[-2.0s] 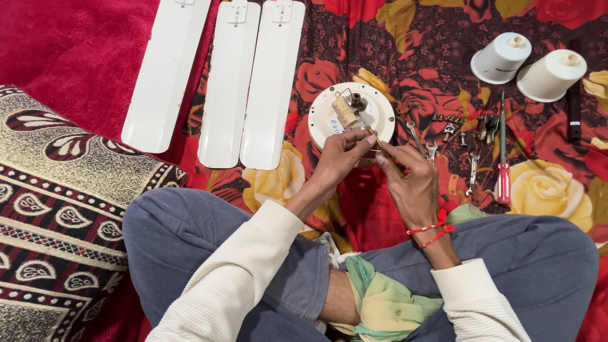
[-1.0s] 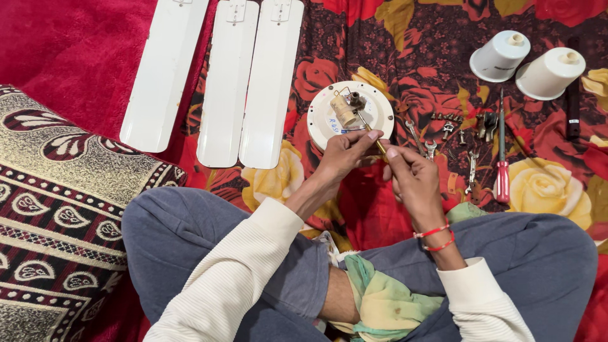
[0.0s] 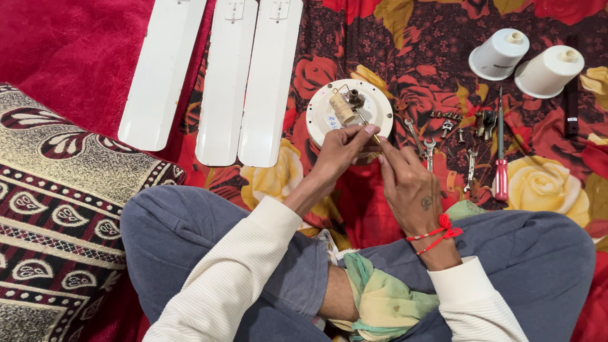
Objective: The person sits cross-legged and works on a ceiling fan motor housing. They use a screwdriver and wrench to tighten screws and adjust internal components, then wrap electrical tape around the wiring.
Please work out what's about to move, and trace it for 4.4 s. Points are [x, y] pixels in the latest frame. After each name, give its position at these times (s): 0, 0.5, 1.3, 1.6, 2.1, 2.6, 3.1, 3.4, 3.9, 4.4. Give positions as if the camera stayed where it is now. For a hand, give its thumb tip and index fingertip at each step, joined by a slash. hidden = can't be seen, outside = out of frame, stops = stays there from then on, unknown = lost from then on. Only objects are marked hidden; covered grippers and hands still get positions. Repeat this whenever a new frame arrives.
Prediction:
left hand: [370, 126]/[380, 135] [355, 116]/[321, 89] [350, 122]/[333, 93] [350, 122]/[334, 91] [355, 119]/[335, 90] [356, 119]/[349, 83] [352, 123]/[358, 85] stops
right hand: [383, 159]/[382, 140] [379, 154]/[385, 140] [383, 151]/[385, 139] [384, 149]/[381, 140] [387, 152]/[388, 137] [382, 155]/[381, 137] [377, 157]/[375, 135] [375, 155]/[376, 136] [378, 149]/[379, 135] [380, 145]/[378, 133]

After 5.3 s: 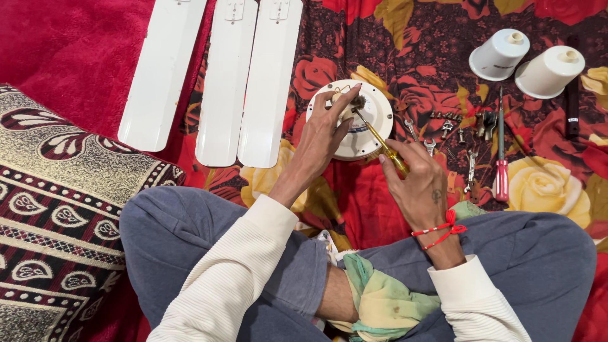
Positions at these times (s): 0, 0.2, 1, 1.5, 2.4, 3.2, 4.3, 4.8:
yellow-handled screwdriver: [380, 141] [380, 140] [379, 141] [377, 141] [377, 141] [377, 139] [401, 148] [440, 155]
left hand: [350, 124]/[358, 84] [350, 124]/[358, 84] [349, 124]/[357, 84] [351, 124]/[357, 85] [351, 122]/[357, 84] [351, 122]/[358, 84] [343, 132]/[337, 80] [334, 148]/[327, 105]
right hand: [385, 157]/[389, 141] [386, 157]/[389, 141] [385, 158]/[387, 141] [381, 161]/[383, 141] [379, 157]/[384, 140] [379, 156]/[378, 139] [403, 156]/[404, 141] [444, 152]/[443, 151]

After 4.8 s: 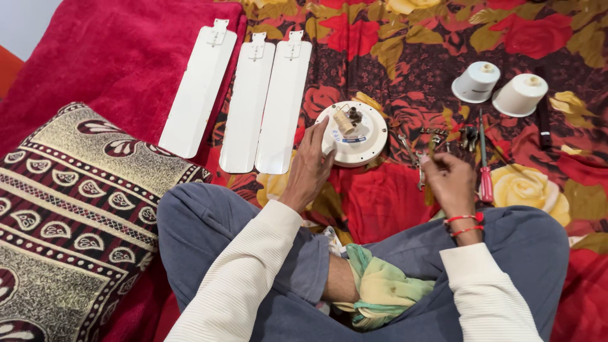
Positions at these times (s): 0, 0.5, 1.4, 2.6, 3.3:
yellow-handled screwdriver: [422, 161] [413, 174] [402, 159] hidden hidden
round white fan motor housing: [351, 133] [350, 134] [350, 134] [351, 125] [351, 120]
left hand: [333, 152]/[326, 116] [327, 156]/[333, 137] [322, 149]/[321, 140] [326, 143]/[316, 125] [318, 137]/[309, 133]
right hand: [424, 158]/[425, 159] [407, 184]/[420, 174] [382, 175]/[385, 167] [366, 151]/[385, 128] [388, 143]/[387, 130]

